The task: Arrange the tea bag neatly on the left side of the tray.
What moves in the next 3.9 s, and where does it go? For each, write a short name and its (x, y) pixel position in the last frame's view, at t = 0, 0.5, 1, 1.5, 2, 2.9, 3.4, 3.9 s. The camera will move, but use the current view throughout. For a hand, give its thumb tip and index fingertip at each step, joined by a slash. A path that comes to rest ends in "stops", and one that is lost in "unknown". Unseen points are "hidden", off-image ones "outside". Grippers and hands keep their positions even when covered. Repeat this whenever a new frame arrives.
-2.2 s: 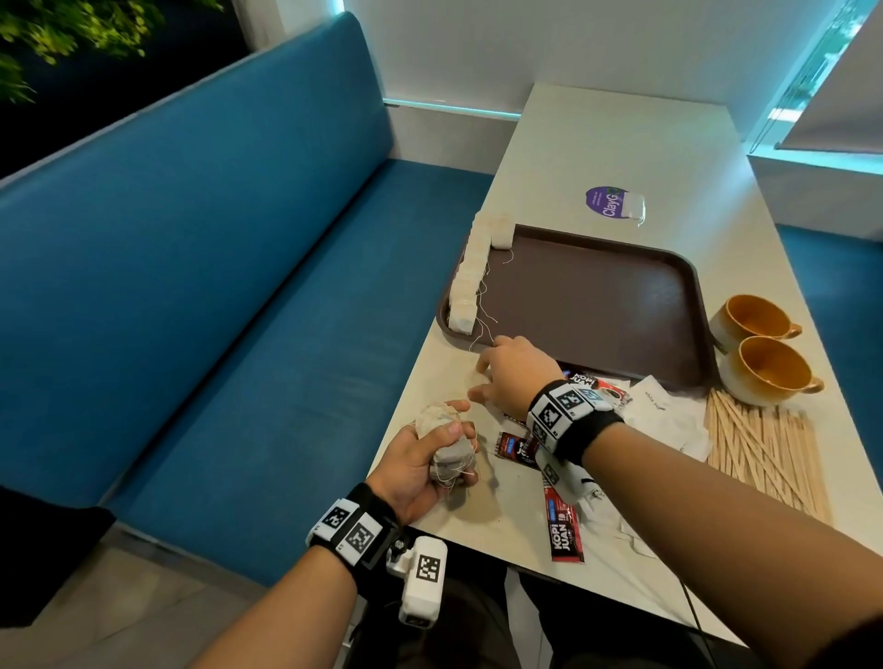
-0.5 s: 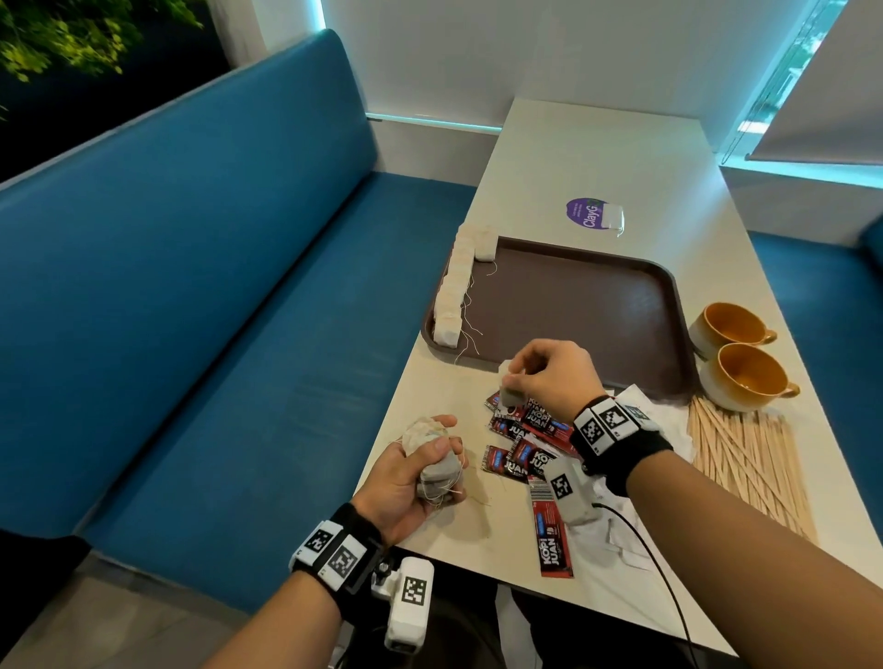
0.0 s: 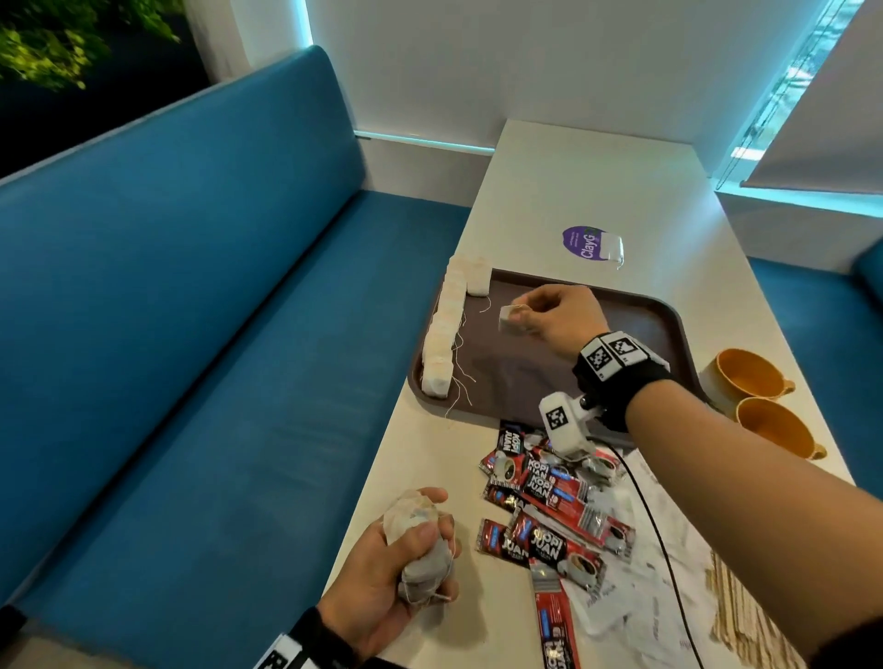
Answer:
white tea bag: (510, 319) (498, 309) (487, 300) (477, 293) stops
white tea bag: hidden hidden hidden hidden hidden (461, 550) (487, 540) (501, 492)

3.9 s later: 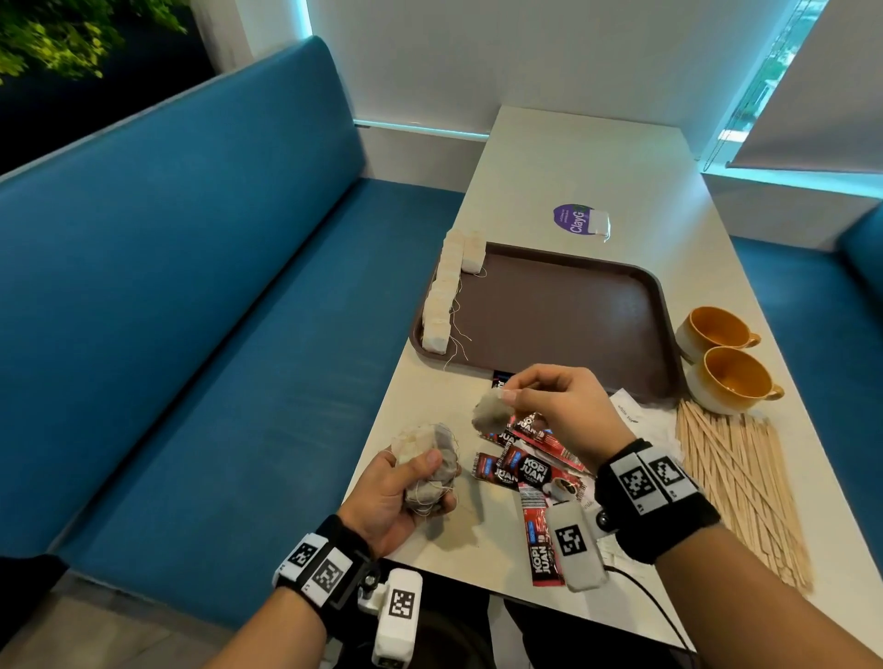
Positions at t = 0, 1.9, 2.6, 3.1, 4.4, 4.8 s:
white tea bag: (491, 412) (470, 262) (472, 266) (472, 266) (472, 266) hidden
white tea bag: hidden hidden (453, 455) (461, 468) (490, 295) (472, 276)
left hand: (451, 459)/(453, 451) (444, 478)/(449, 453) (462, 486)/(455, 444) (468, 487)/(447, 448) (459, 483)/(457, 437) (457, 477)/(455, 444)
right hand: (505, 395)/(505, 397) (470, 262)/(477, 253) (451, 427)/(454, 436) (474, 432)/(474, 439) (497, 295)/(495, 293) (470, 270)/(479, 267)

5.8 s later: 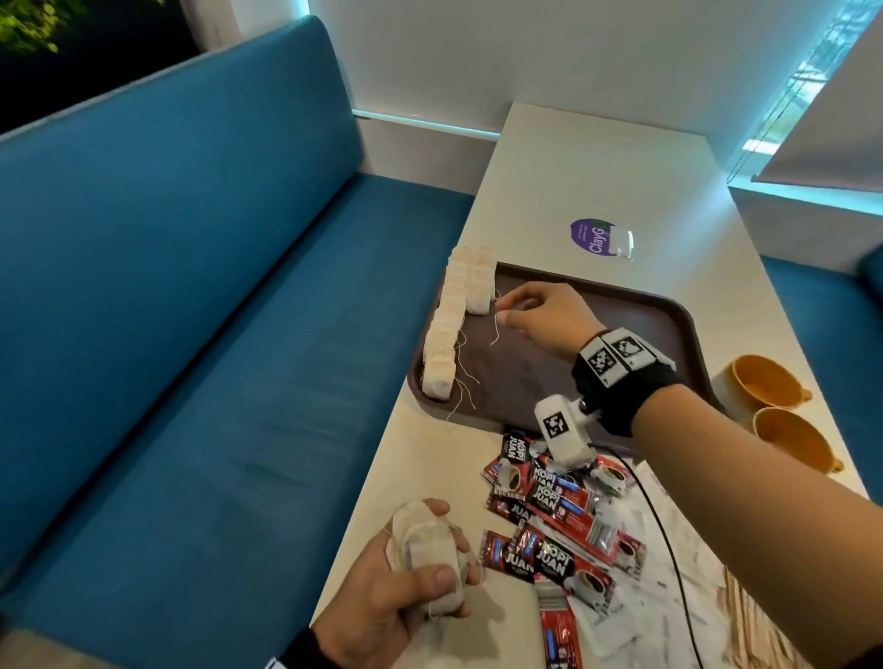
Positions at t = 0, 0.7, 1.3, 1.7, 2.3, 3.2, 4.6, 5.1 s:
bunch of tea bags: (425, 552) (423, 574) (413, 566) (412, 537) (407, 515) (418, 517) (425, 564) (420, 556)
white tea bag: hidden (456, 606) (476, 594) (490, 511) (494, 305) (480, 305) (488, 324) (488, 324)
white tea bag: hidden hidden hidden hidden hidden hidden (495, 534) (463, 509)
left hand: (467, 600)/(457, 511) (477, 599)/(449, 531) (462, 591)/(452, 538) (440, 528)/(432, 494) (442, 544)/(433, 496) (450, 539)/(438, 499) (454, 582)/(461, 526) (447, 562)/(457, 523)
right hand: (497, 316)/(499, 311) (460, 564)/(468, 563) (484, 564)/(502, 555) (498, 511)/(495, 496) (498, 317)/(501, 305) (498, 303)/(490, 295) (504, 506)/(506, 508) (481, 527)/(484, 516)

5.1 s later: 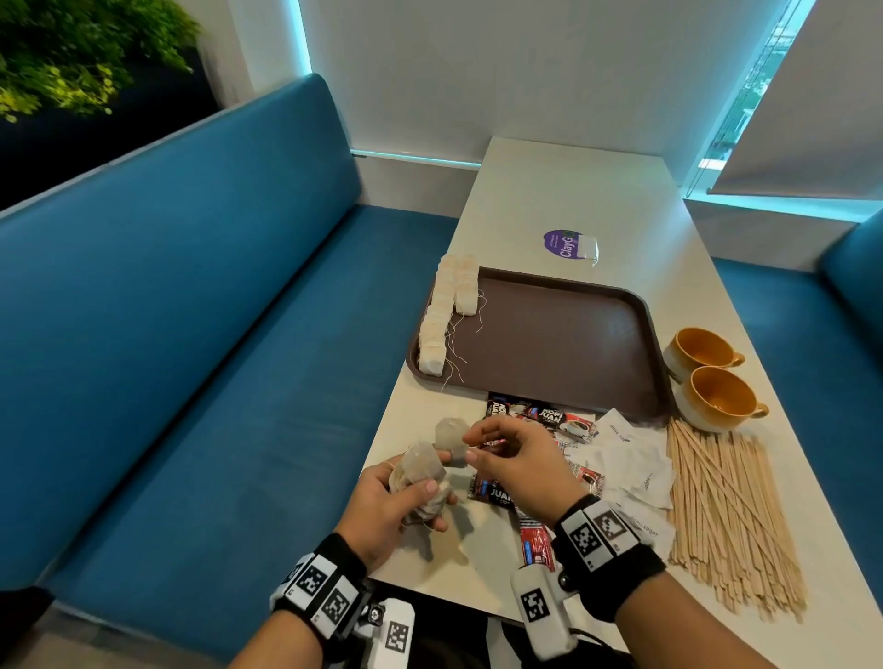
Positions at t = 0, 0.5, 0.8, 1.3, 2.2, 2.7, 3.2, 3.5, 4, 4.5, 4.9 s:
white tea bag: (451, 440) (478, 356) (472, 312) (463, 317) (462, 318) (462, 318) (462, 318) (462, 318) (462, 318) (462, 318) hidden
white tea bag: hidden hidden hidden hidden hidden (444, 470) (466, 469) (457, 472) (451, 458) (472, 318) (459, 321)
left hand: (440, 480)/(448, 456) (434, 473)/(428, 454) (436, 470)/(427, 453) (440, 476)/(431, 455) (447, 477)/(437, 455) (458, 494)/(451, 463) (444, 471)/(437, 458) (455, 489)/(441, 460) (430, 457)/(433, 451) (443, 482)/(435, 449) (449, 486)/(436, 451)
right hand: (466, 455)/(468, 444) (476, 371)/(481, 355) (476, 323)/(478, 310) (468, 308)/(476, 302) (469, 404)/(466, 396) (454, 459)/(459, 456) (479, 457)/(483, 462) (466, 459)/(472, 455) (462, 464)/(462, 448) (475, 333)/(478, 321) (458, 331)/(463, 318)

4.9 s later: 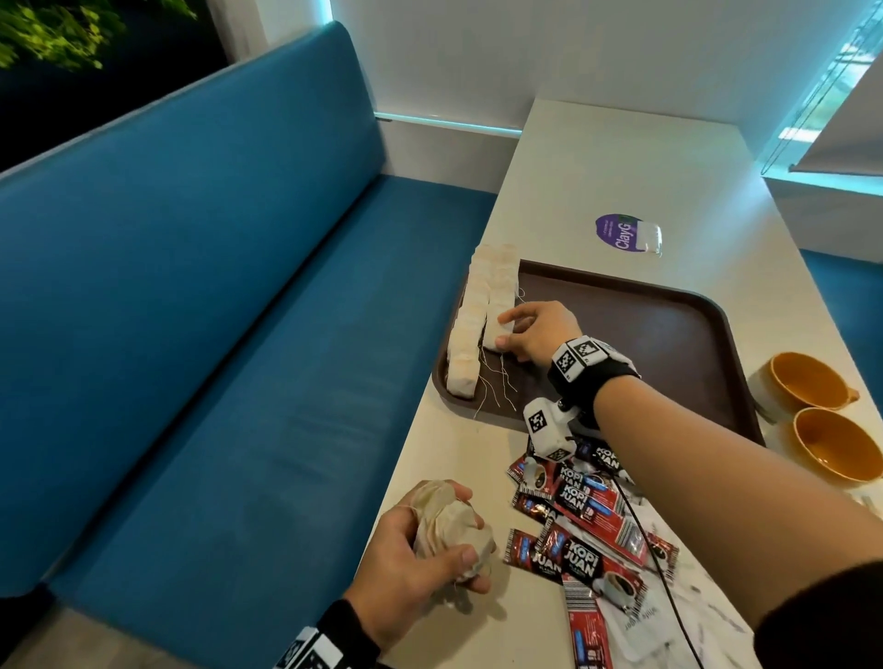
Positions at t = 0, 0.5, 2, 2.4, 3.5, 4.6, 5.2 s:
bunch of tea bags: (450, 528) (449, 525) (455, 571) (472, 590) (415, 537) (428, 541) (470, 610)
white tea bag: (498, 334) (494, 337) (512, 375) (512, 375) hidden hidden hidden
white tea bag: hidden hidden (523, 554) (524, 562) (498, 347) stops
left hand: (484, 559)/(467, 502) (484, 560)/(469, 505) (495, 565)/(481, 554) (515, 591)/(499, 580) (439, 564)/(442, 550) (447, 548)/(442, 518) (510, 634)/(498, 593)
right hand: (495, 342)/(501, 325) (502, 333)/(508, 320) (538, 550)/(542, 546) (533, 569)/(540, 552) (499, 355)/(496, 336) (513, 446)/(511, 437) (517, 601)/(516, 597)

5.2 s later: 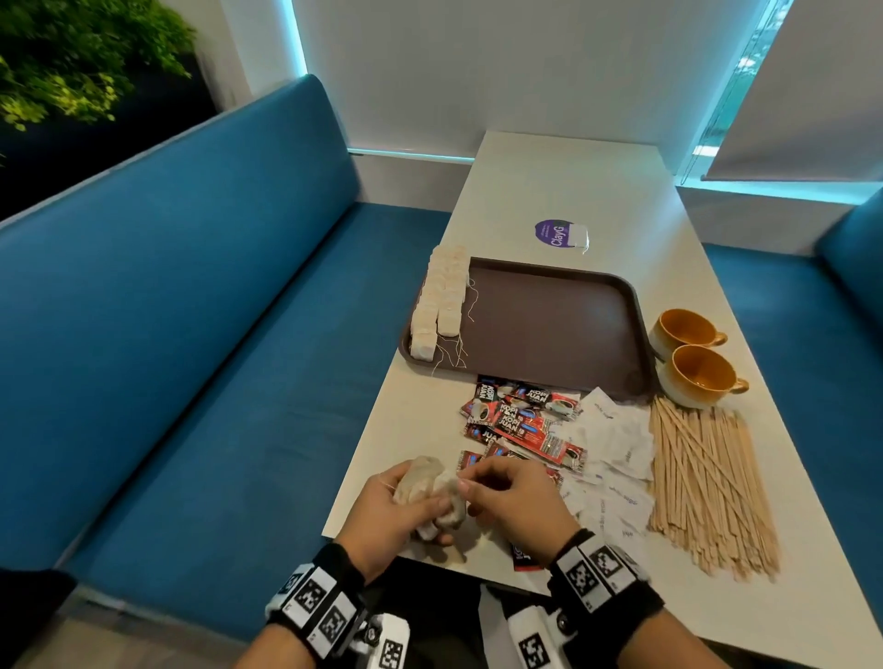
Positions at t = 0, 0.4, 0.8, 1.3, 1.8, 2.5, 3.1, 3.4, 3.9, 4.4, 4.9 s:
bunch of tea bags: (425, 494) (419, 491) (416, 489) (409, 475) (397, 451) (403, 451) (406, 454) (404, 461) (397, 462) (395, 457) (399, 449)
white tea bag: (450, 497) (451, 490) (456, 478) (451, 452) (452, 334) (445, 333) (445, 334) (445, 334) (445, 334) (445, 334) hidden
white tea bag: hidden hidden hidden hidden hidden hidden (434, 450) (440, 457) (436, 450) (444, 432) (447, 336)
left hand: (454, 505)/(447, 483) (459, 510)/(445, 481) (454, 508)/(448, 480) (437, 463)/(434, 457) (414, 463)/(422, 443) (425, 461)/(424, 442) (427, 462)/(420, 438) (435, 464)/(424, 442) (432, 467)/(423, 445) (412, 440)/(417, 439) (420, 469)/(425, 449)
right hand: (460, 485)/(460, 483) (466, 476)/(470, 474) (464, 458)/(465, 462) (452, 472)/(453, 456) (454, 345)/(458, 327) (445, 335)/(448, 328) (435, 440)/(438, 430) (447, 442)/(449, 446) (455, 438)/(463, 436) (444, 448)/(444, 430) (449, 345)/(451, 335)

